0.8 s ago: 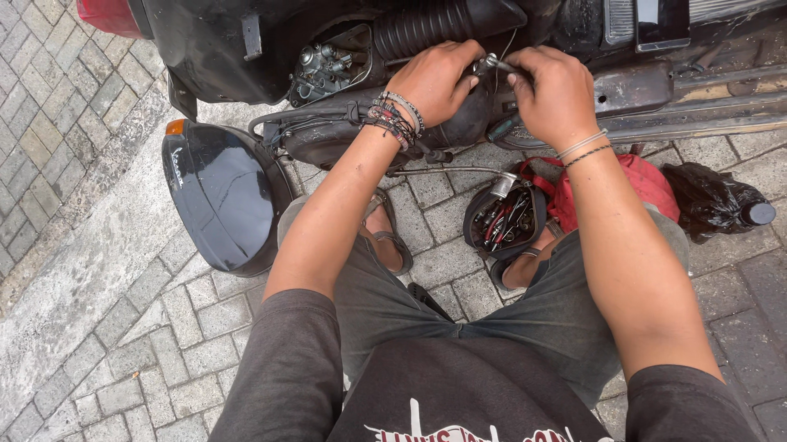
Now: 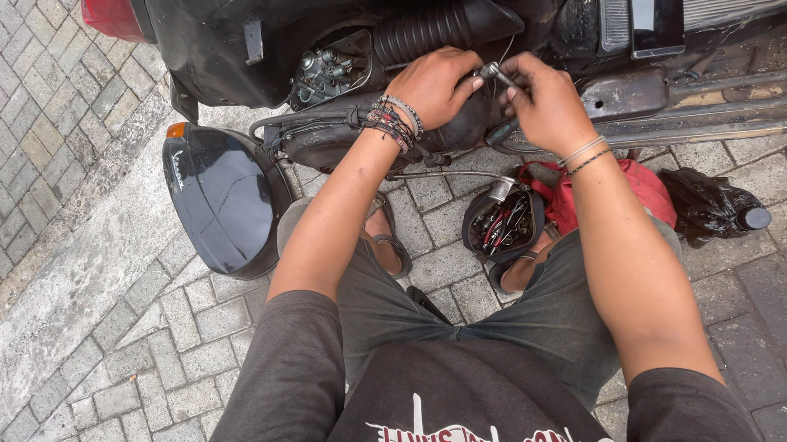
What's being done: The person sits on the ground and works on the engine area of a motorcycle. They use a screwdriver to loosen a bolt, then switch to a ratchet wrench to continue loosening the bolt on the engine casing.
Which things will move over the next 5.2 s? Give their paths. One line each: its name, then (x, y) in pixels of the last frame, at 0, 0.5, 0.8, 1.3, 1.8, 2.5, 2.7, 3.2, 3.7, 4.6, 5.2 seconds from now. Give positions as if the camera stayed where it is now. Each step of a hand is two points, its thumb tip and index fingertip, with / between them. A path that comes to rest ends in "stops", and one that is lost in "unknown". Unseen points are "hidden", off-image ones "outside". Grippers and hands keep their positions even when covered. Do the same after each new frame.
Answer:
metal ratchet wrench: (507, 81) (509, 79) (509, 80) (537, 74) (540, 68) (516, 84) (531, 68) (543, 78) (527, 87) (537, 79) hidden
left hand: (480, 82)/(473, 77) (470, 84)/(479, 71) (465, 85)/(481, 67) (452, 62)/(466, 52) (452, 60)/(464, 54) (449, 63)/(462, 54) (449, 63)/(463, 54) (451, 62)/(463, 55) (452, 63)/(462, 55) (456, 60)/(466, 47) (450, 57)/(471, 37)
right hand: (514, 92)/(503, 80) (506, 85)/(500, 72) (489, 79)/(493, 61) (473, 70)/(499, 73) (482, 81)/(499, 68) (468, 80)/(493, 79) (476, 82)/(491, 69) (477, 71)/(503, 73) (470, 69)/(502, 75) (481, 64)/(505, 73) (484, 56)/(506, 83)

